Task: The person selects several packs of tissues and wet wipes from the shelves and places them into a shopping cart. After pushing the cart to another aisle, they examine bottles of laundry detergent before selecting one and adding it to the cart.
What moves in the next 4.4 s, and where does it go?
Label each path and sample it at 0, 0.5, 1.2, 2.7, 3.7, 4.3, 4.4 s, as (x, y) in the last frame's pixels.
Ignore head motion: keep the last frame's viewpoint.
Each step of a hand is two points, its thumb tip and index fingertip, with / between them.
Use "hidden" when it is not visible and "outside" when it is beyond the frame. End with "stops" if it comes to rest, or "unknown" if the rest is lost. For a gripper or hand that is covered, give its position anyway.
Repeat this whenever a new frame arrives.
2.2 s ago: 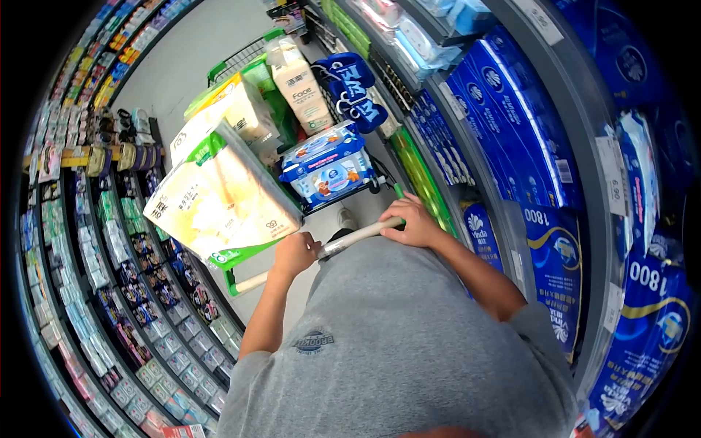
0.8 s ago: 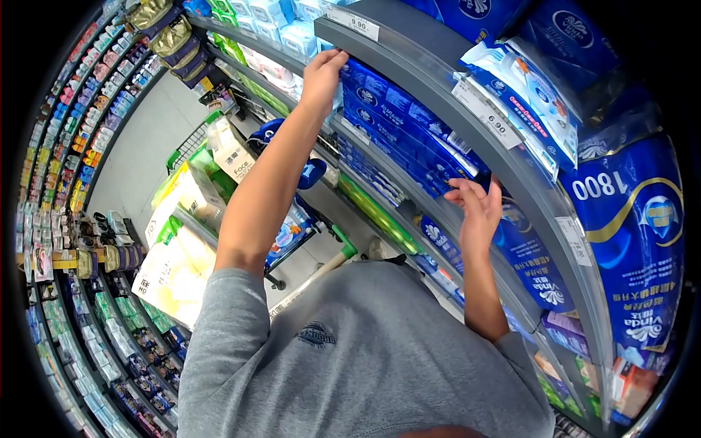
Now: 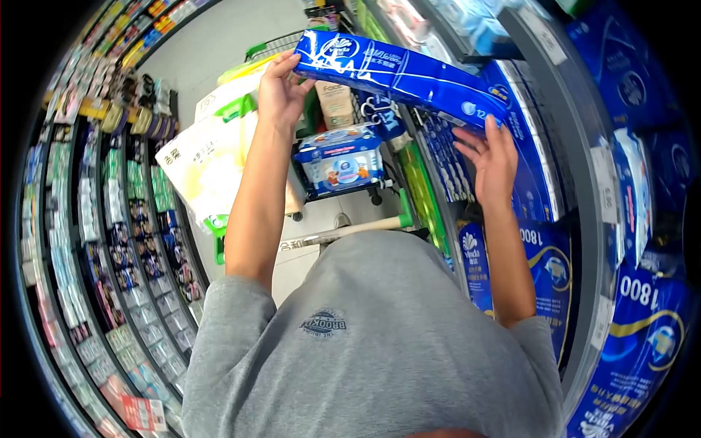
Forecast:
long blue Vinda tissue pack: (405, 79) (340, 58) (315, 85) (301, 52) stops
long blue Vinda tissue pack: (528, 159) (528, 159) (528, 159) (547, 166) (517, 155) (354, 76) (336, 81)
left hand: (297, 58)/(294, 52) (316, 106)/(299, 92) (321, 96)/(301, 79) (531, 168)/(549, 155) (513, 178)/(541, 174) (351, 86)/(332, 57) (338, 90)/(317, 66)
right hand: (487, 120)/(480, 113) (345, 52)/(358, 15) (317, 73)/(320, 38) (542, 224)/(553, 217) (512, 205)/(555, 196) (351, 84)/(366, 55) (335, 89)/(345, 57)

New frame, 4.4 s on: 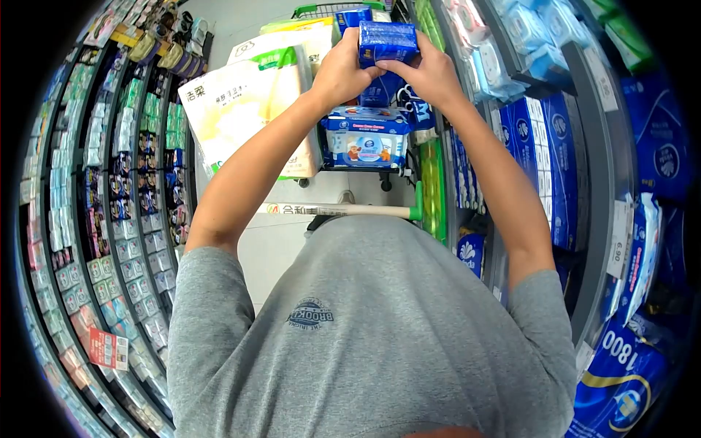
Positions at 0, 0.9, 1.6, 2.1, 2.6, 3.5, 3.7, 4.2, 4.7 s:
long blue Vinda tissue pack: (386, 57) (352, 48) (358, 53) (351, 50) (352, 50) (352, 57) (353, 59) (354, 64) (353, 51)
left hand: (384, 67)/(369, 39) (346, 41)/(329, 34) (349, 46)/(337, 38) (348, 48)/(340, 41) (350, 54)/(342, 45) (357, 75)/(341, 59) (353, 79)/(335, 63) (356, 96)/(329, 74) (358, 84)/(334, 61)
right hand: (382, 65)/(399, 37) (355, 43)/(364, 18) (358, 42)/(364, 19) (356, 45)/(359, 21) (358, 49)/(359, 24) (369, 80)/(378, 50) (373, 78)/(385, 51) (371, 93)/(384, 58) (365, 87)/(376, 55)

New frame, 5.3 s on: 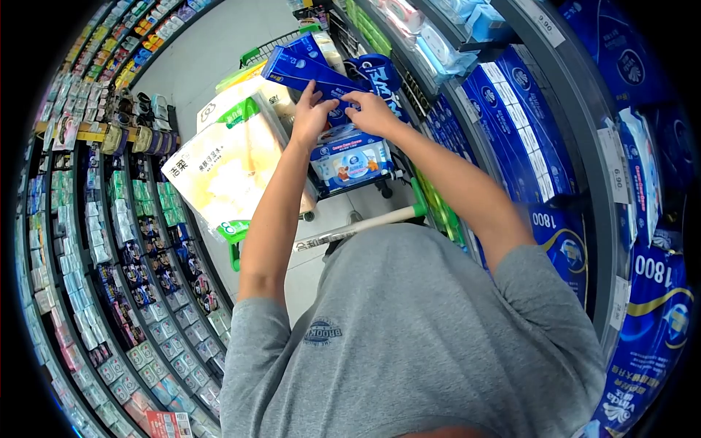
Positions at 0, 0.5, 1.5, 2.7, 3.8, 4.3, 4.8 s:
shopping cart with green trim: (305, 131) (305, 131) (292, 132) (283, 130) (274, 122) (259, 108) (255, 98)
long blue Vinda tissue pack: (312, 82) (318, 86) (284, 42) stops
left hand: (335, 101)/(314, 82) (336, 97)/(329, 92) (308, 158)/(308, 158) (281, 227)/(282, 235) (239, 217)/(237, 222) (220, 194)/(219, 202) (214, 180)/(214, 185)
right hand: (347, 111)/(345, 97) (454, 152)/(451, 148) (410, 190)/(412, 170) (395, 157)/(396, 147) (374, 133)/(383, 128) (354, 115)/(368, 112) (340, 96)/(352, 92)

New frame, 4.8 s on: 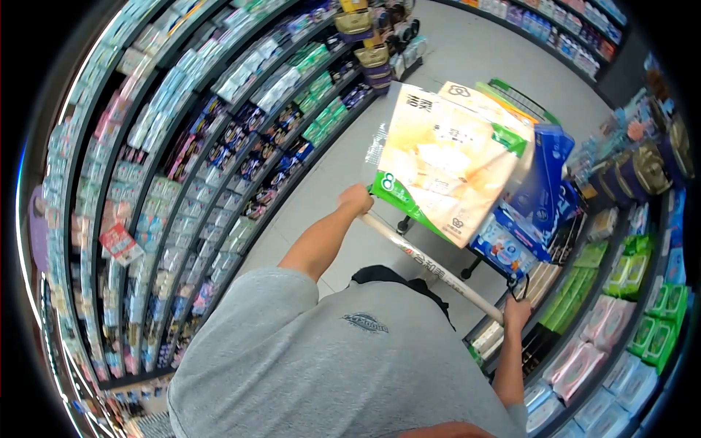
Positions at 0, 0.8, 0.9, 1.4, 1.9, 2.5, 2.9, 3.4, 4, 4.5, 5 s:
shopping cart with green trim: (473, 181) (504, 170) (505, 162) (509, 123) (518, 100) (534, 83) (542, 73) (548, 64) (551, 56) (550, 56) (549, 49)
left hand: (368, 201)/(362, 201) (388, 169)/(382, 175) (390, 161)/(384, 166) (404, 121)/(395, 125) (424, 97)/(414, 101) (456, 81)/(445, 84) (469, 70)/(459, 73) (481, 58)/(474, 62) (490, 51)/(485, 54) (486, 52)/(482, 55) (487, 41)/(483, 45)
right hand: (509, 295)/(517, 300) (517, 271)/(522, 280) (519, 263)/(524, 272) (527, 223)/(533, 233) (547, 194)/(550, 201) (574, 169)/(573, 175) (578, 146)/(580, 155) (583, 128)/(586, 137) (587, 118)/(589, 126) (587, 114)/(590, 123) (583, 103)/(586, 112)

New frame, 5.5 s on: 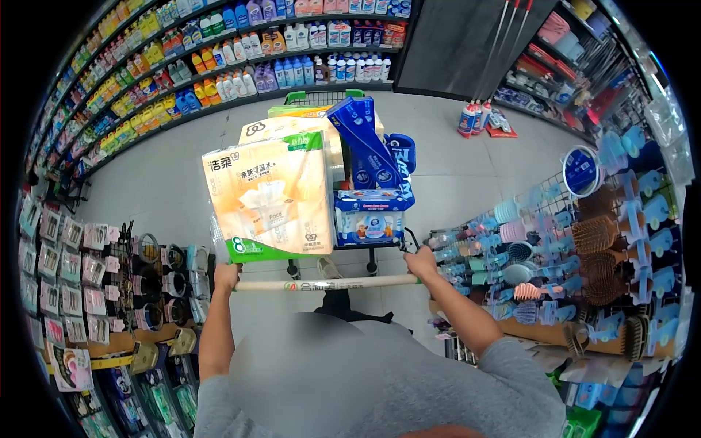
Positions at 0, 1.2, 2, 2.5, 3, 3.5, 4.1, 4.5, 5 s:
shopping cart with green trim: (320, 186) (302, 147) (288, 145) (278, 145) (268, 136) (271, 117) (282, 105) (284, 99) (288, 98)
left hand: (239, 263)/(238, 270) (229, 210)/(229, 216) (238, 217)/(235, 226) (246, 220)/(245, 228) (266, 202)/(269, 210) (315, 153)/(322, 157) (398, 72)/(396, 80) (347, 39)/(346, 40) (290, 197)/(285, 204)
right hand: (407, 253)/(415, 256) (387, 178)/(397, 180) (384, 158)/(391, 159) (381, 135)/(387, 138) (367, 97)/(372, 99) (345, 86)/(350, 91) (369, 90)/(368, 93) (382, 63)/(380, 67) (367, 22)/(369, 26)

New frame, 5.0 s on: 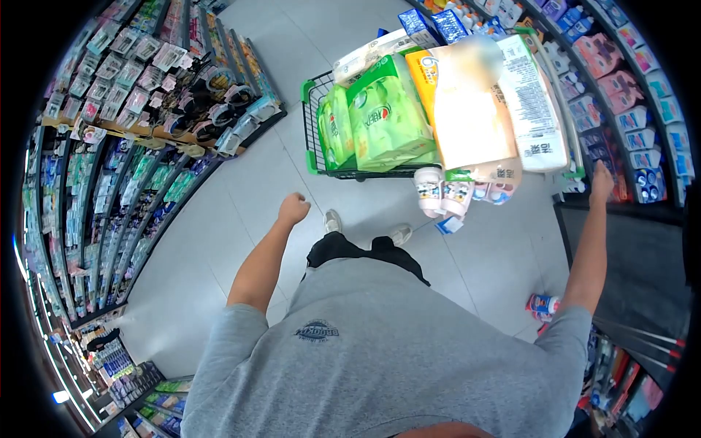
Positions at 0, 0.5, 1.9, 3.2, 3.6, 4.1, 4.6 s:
shopping cart with green trim: (433, 115) (439, 121) (440, 115) (441, 71) (442, 60) (443, 56) (448, 53)
left hand: (307, 203)/(304, 199) (328, 181)/(331, 164) (344, 215)/(345, 207) (420, 181)/(415, 180) (446, 167)/(440, 167) (461, 157)/(453, 158) (474, 156)/(465, 157)
right hand: (598, 161)/(597, 164) (539, 239)/(539, 241) (418, 242)/(422, 249) (470, 201)/(478, 178) (497, 176)/(499, 156) (506, 160)/(506, 143) (516, 155)/(515, 141)

